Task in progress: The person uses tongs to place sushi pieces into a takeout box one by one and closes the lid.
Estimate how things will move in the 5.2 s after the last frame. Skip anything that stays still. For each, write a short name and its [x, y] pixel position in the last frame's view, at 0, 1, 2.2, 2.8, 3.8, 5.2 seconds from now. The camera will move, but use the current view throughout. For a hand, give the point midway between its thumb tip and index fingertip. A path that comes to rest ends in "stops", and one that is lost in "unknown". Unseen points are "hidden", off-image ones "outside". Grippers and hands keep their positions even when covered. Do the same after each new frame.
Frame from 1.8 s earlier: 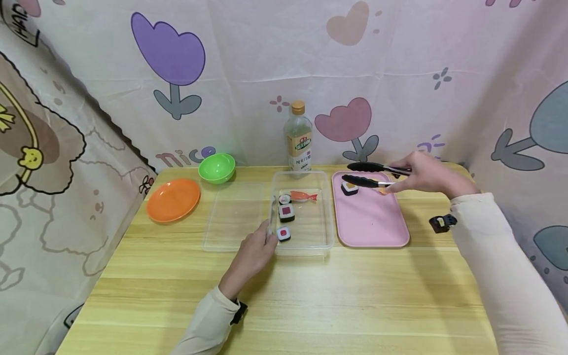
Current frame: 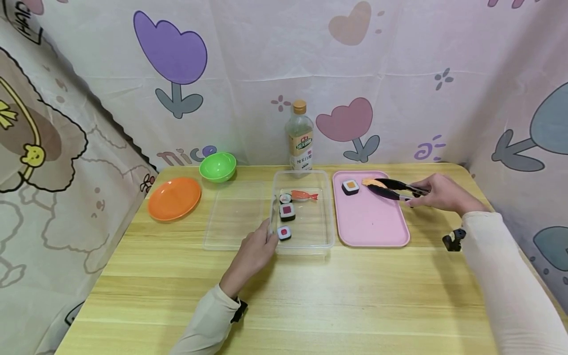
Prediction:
black and steel tongs: [406, 192] [408, 184] [372, 176] [341, 194] [333, 207] [364, 187]
orange salmon nigiri sushi: [375, 183] [373, 175] [332, 174] [308, 198] [306, 220] [305, 224]
right hand: [406, 197] [409, 189] [370, 181] [341, 197] [333, 214] [362, 190]

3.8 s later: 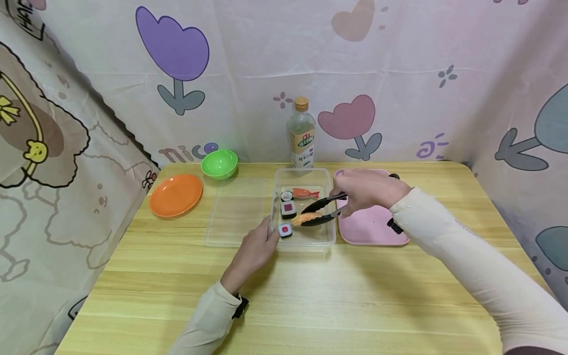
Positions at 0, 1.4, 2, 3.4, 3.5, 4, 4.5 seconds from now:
black and steel tongs: [334, 205] [366, 185] [385, 186] [384, 192] [384, 192] [385, 184] [382, 175]
sushi roll with orange center: [352, 185] [352, 185] [352, 185] [353, 185] [352, 185] [352, 177] [348, 169]
right hand: [334, 212] [364, 188] [380, 188] [383, 196] [384, 195] [385, 188] [384, 179]

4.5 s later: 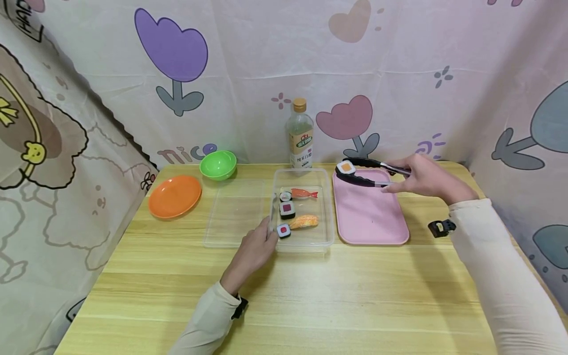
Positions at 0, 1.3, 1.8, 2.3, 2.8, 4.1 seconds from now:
black and steel tongs: [380, 175] [341, 189] [336, 191] [332, 193] [332, 193] [354, 184]
sushi roll with orange center: [346, 169] [308, 194] [306, 200] [304, 201] [304, 202] [308, 206]
right hand: [381, 178] [339, 191] [331, 195] [329, 196] [328, 199] [350, 186]

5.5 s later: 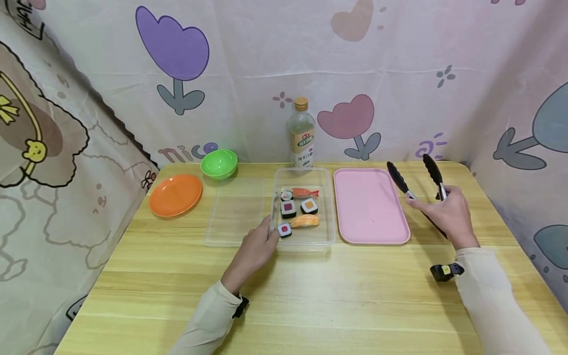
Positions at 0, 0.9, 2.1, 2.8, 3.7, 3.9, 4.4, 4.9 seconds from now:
clear plastic box lid: [238, 212] [238, 212] [238, 212] [238, 212] [237, 214] [237, 214] [236, 205] [243, 191]
left hand: [270, 228] [271, 231] [241, 217] [201, 222] [197, 230] [198, 229] [193, 219] [200, 208]
right hand: [425, 192] [428, 200] [444, 201] [410, 210] [368, 227] [365, 227] [359, 226] [349, 219]

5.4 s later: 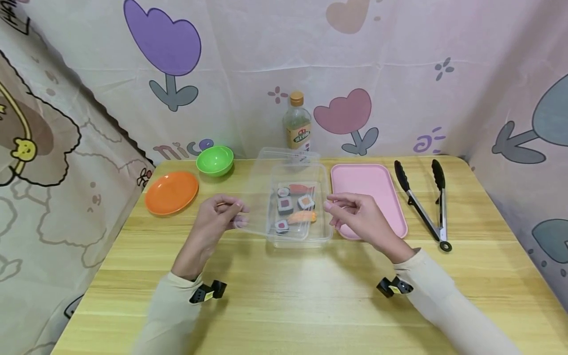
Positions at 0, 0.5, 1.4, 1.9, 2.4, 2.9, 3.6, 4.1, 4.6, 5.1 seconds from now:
clear plastic box lid: [280, 191] [301, 191] [300, 158] [303, 166] [303, 177] [300, 190] [299, 200] stops
left hand: [235, 206] [258, 202] [258, 174] [259, 177] [258, 174] [264, 183] [269, 194] [268, 199] [281, 202] [282, 203]
right hand: [323, 203] [326, 188] [331, 171] [334, 173] [337, 175] [330, 188] [317, 207] [317, 205] [301, 202] [301, 204]

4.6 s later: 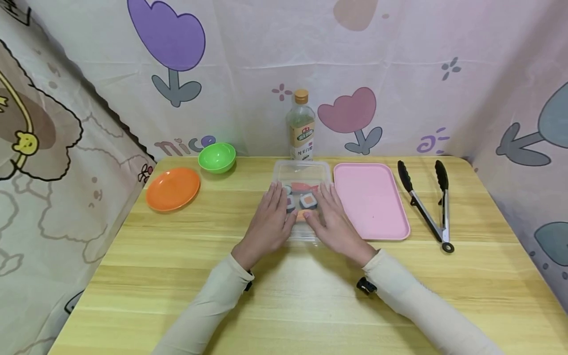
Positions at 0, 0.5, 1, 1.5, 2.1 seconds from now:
left hand: [284, 201] [285, 202] [286, 190] [287, 170] [287, 170]
right hand: [304, 201] [304, 203] [307, 187] [306, 169] [305, 169]

